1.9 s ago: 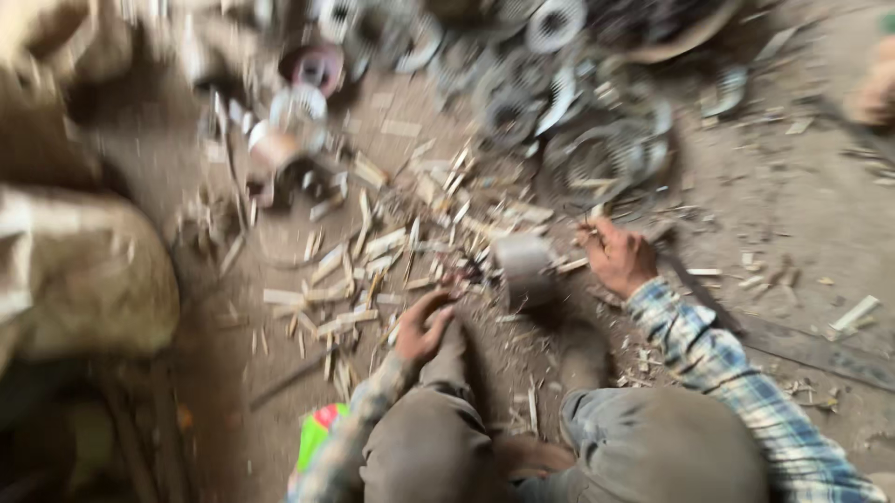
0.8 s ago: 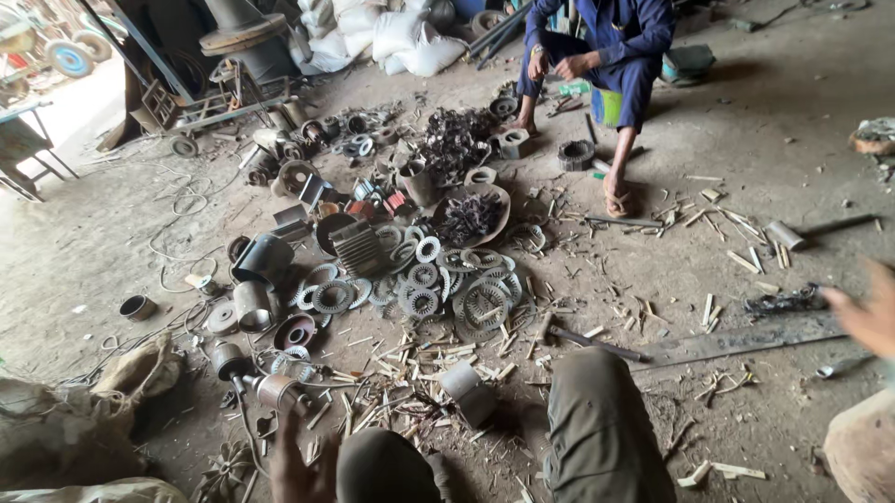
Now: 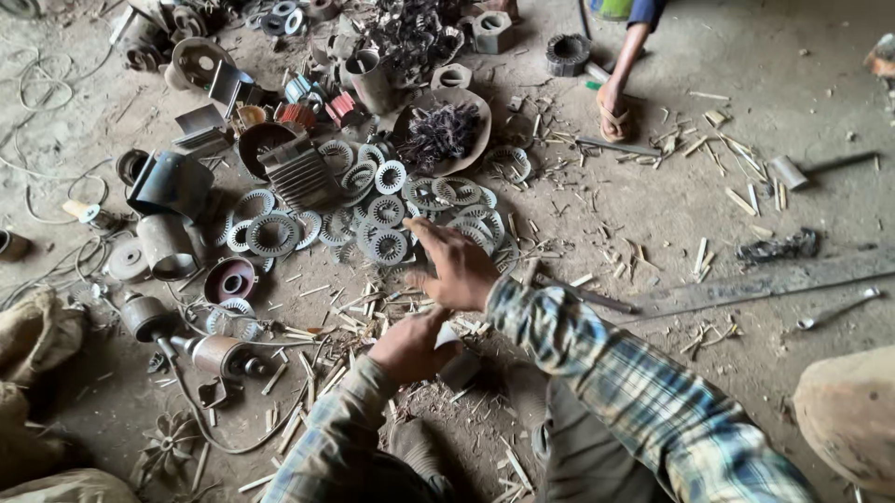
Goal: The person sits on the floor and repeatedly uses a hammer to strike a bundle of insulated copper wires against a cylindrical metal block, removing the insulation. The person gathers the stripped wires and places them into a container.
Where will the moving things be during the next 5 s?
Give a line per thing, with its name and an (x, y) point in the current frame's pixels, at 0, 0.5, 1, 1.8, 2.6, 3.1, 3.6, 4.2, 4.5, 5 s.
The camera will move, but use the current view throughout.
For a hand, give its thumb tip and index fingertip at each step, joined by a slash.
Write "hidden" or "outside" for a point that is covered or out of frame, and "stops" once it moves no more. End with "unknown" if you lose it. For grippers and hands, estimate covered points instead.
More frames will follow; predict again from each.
left hand: (456, 339)/(450, 309) (456, 353)/(449, 334) (450, 356)/(447, 316) (462, 350)/(460, 329) (457, 312)/(446, 277) (446, 314)/(433, 302) unknown
right hand: (405, 278)/(414, 216) (402, 291)/(404, 226) (421, 301)/(418, 248) (428, 371)/(404, 301) (462, 369)/(434, 260) (493, 348)/(479, 277) (514, 361)/(512, 300) (509, 376)/(502, 335) (501, 411)/(486, 368) (530, 374)/(531, 346)

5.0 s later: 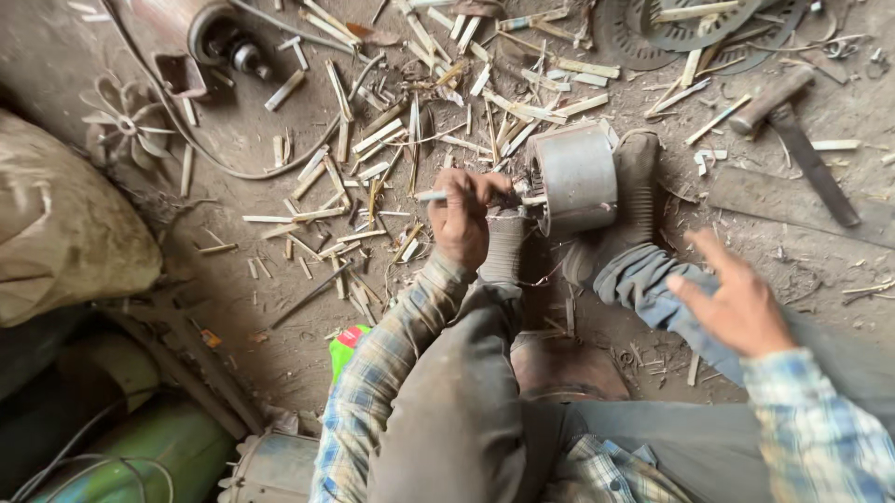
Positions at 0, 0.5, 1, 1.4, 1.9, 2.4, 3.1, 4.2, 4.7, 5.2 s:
metal hammer: (797, 140) (793, 128) (790, 110) outside (787, 371) (640, 257) (626, 240) (542, 263) (485, 278) hidden
copper wire bundle with white insulation: (506, 196) (501, 206) (496, 183) (482, 193) (465, 183) (495, 201) (496, 222) (459, 246) (339, 248) (278, 362)
left hand: (447, 182)/(471, 195) (440, 188)/(471, 216) (445, 143)/(471, 171) (460, 175)/(466, 162) (454, 176)/(447, 155) (434, 159)/(455, 179) (447, 213)/(474, 241) (388, 247)/(424, 262) (290, 293)/(308, 290) outside/(74, 482)
right hand: (674, 277)/(694, 231) (766, 151)/(817, 129) (783, 140)/(799, 139) (863, 327)/(868, 302) (741, 362)/(762, 338) (618, 286)/(621, 275) (613, 274)/(645, 224) (549, 300)/(560, 251) (524, 307)/(507, 263) (874, 348)/outside

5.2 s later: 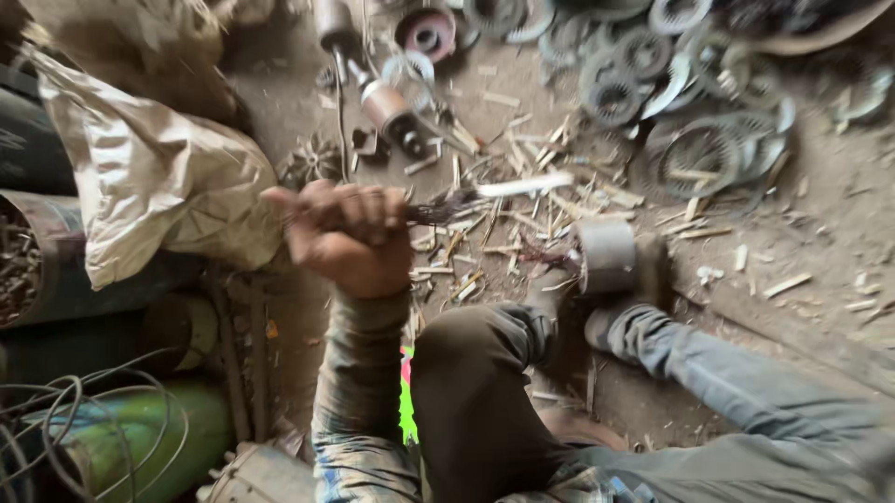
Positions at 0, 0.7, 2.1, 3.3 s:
copper wire bundle with white insulation: (454, 204) (683, 477) (825, 253) (779, 247)
left hand: (266, 203)/(325, 230) (383, 323)/(460, 415) (784, 278)/(744, 276) (740, 248)/(716, 289)
right hand: (829, 363)/(885, 342) (876, 470)/outside outside (826, 228)/(810, 196)

